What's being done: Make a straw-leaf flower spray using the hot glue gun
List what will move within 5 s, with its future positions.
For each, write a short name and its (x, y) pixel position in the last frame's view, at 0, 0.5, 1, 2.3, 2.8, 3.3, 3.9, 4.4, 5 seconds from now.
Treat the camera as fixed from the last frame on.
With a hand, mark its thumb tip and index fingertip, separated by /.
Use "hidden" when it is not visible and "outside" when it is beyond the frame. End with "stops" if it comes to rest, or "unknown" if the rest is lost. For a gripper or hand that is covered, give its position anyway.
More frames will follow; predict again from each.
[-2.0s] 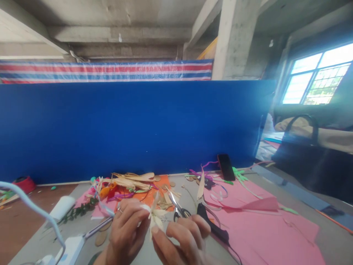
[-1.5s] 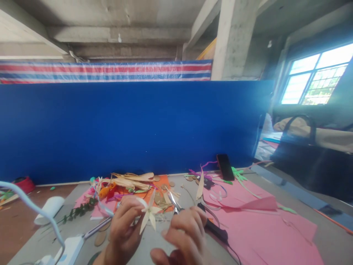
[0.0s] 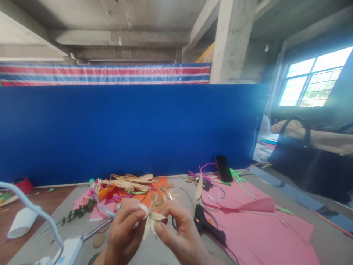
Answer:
pale straw-leaf flower: (150, 216) (149, 214) (153, 220) (172, 255) (169, 247) (166, 241) (167, 245) (172, 251) (174, 254)
left hand: (145, 215)/(148, 219) (145, 214)/(149, 222) (148, 217)/(154, 222) (168, 246)/(172, 254) (166, 240)/(169, 248) (163, 238)/(166, 241) (164, 239)/(167, 246) (168, 245)/(174, 250) (169, 242)/(174, 247)
right hand: (155, 220)/(163, 228) (155, 219)/(162, 230) (143, 248)/(152, 217) (166, 240)/(170, 240) (161, 224)/(165, 225) (165, 223)/(172, 227) (168, 251)/(168, 237) (164, 239)/(170, 239) (163, 244)/(168, 241)

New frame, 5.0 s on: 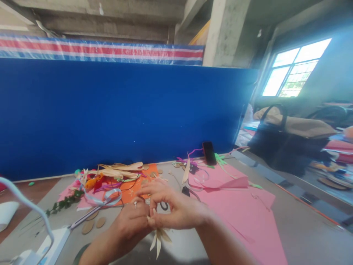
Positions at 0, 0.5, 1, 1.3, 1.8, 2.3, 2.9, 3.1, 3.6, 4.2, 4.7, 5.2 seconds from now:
pale straw-leaf flower: (158, 233) (152, 222) (147, 211) (145, 208) (155, 218) (159, 229) (151, 220) (144, 213) (137, 204) (137, 205) stops
left hand: (155, 223)/(160, 227) (148, 214)/(153, 217) (142, 207)/(147, 211) (142, 207)/(147, 212) (151, 211)/(157, 211) (153, 219)/(161, 223) (144, 215)/(152, 217) (140, 212)/(145, 215) (136, 209)/(139, 207) (133, 212)/(137, 203) stops
right hand: (147, 226)/(153, 222) (147, 206)/(155, 210) (149, 205)/(152, 205) (146, 203)/(146, 186) (151, 216)/(151, 210) (153, 215)/(155, 218) (154, 180)/(151, 186) (153, 183)/(154, 184) (159, 178)/(167, 180) (178, 169)/(180, 176) (180, 159)/(175, 167) (173, 167)/(174, 172)

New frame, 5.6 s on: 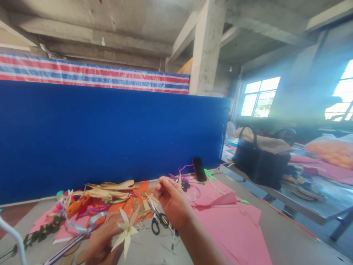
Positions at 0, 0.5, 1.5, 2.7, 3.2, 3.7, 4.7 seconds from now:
left hand: (124, 236)/(127, 227) (126, 239)/(129, 228) (125, 238)/(128, 232) (123, 243)/(124, 232) (122, 244)/(122, 233) (123, 244)/(123, 231) (125, 243)/(129, 229)
right hand: (163, 179)/(160, 180) (161, 185)/(164, 191) (161, 186)/(163, 186) (159, 188)/(167, 190) (169, 176)/(169, 180) (168, 176)/(162, 181) (154, 192)/(160, 193)

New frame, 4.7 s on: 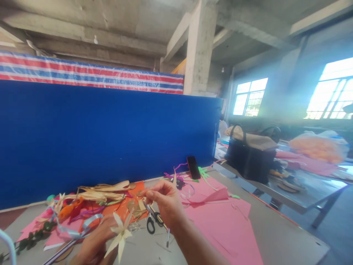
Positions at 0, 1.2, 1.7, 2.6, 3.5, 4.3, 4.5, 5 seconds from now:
pale straw-leaf flower: (122, 230) (116, 217) (111, 199) (114, 201) (116, 217) (112, 231) (118, 212) (125, 191)
left hand: (119, 243)/(123, 229) (116, 221)/(116, 218) (118, 206)/(116, 206) (120, 206)/(121, 209) (114, 203)/(114, 197) (105, 196)/(107, 199) (103, 194)/(109, 203) (119, 203)/(116, 207)
right hand: (147, 191)/(153, 192) (144, 187)/(146, 194) (137, 188)/(139, 190) (121, 211)/(125, 190) (119, 231)/(117, 198) (119, 240)/(115, 198) (121, 224)/(123, 188) (127, 203)/(134, 179)

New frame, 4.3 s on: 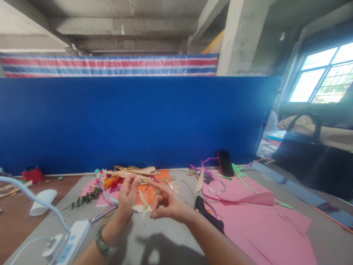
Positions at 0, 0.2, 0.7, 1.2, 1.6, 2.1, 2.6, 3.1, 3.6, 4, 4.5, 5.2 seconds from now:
pale straw-leaf flower: (146, 208) (150, 193) (156, 177) (157, 176) (158, 175) (158, 175) (159, 174) (159, 173) (160, 173) (160, 173) (155, 177) (153, 180)
left hand: (138, 177)/(140, 181) (136, 176)/(141, 184) (150, 187)/(147, 189) (149, 181)/(149, 183) (147, 181)/(146, 189) (147, 180)/(148, 192) (153, 187)/(151, 191) (146, 193)/(147, 195) (149, 191)/(152, 192) (155, 192)/(154, 191) (154, 191)/(152, 195) (153, 193)/(152, 194)
right hand: (152, 218)/(147, 181) (154, 205)/(153, 174) (158, 187)/(163, 167) (159, 184)/(164, 169) (160, 184)/(164, 169) (160, 184)/(164, 170) (160, 182)/(165, 170) (160, 181)/(167, 181) (161, 181)/(167, 181) (161, 181)/(166, 182) (158, 189)/(156, 189) (156, 189)/(156, 193)

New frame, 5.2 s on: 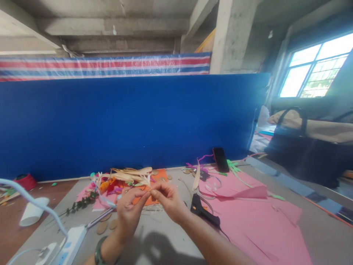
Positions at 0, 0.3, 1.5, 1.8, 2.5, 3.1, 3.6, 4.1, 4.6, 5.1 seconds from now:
pale straw-leaf flower: (148, 181) (149, 180) (150, 182) (150, 182) (150, 181) (149, 180) (148, 191) (147, 195) stops
left hand: (149, 194)/(148, 195) (148, 192)/(147, 192) (148, 193)/(149, 196) (148, 193)/(148, 196) (146, 191)/(146, 191) (149, 191)/(147, 186) (146, 195)/(148, 195) (144, 198)/(148, 199) (142, 197)/(146, 197) (140, 197)/(146, 199)
right hand: (151, 189)/(151, 194) (152, 186)/(149, 193) (151, 191)/(152, 194) (151, 190)/(151, 192) (151, 191)/(151, 190) (150, 191)/(160, 192) (151, 195)/(157, 201) (150, 196)/(154, 202) (150, 201)/(156, 194) (153, 194)/(153, 198)

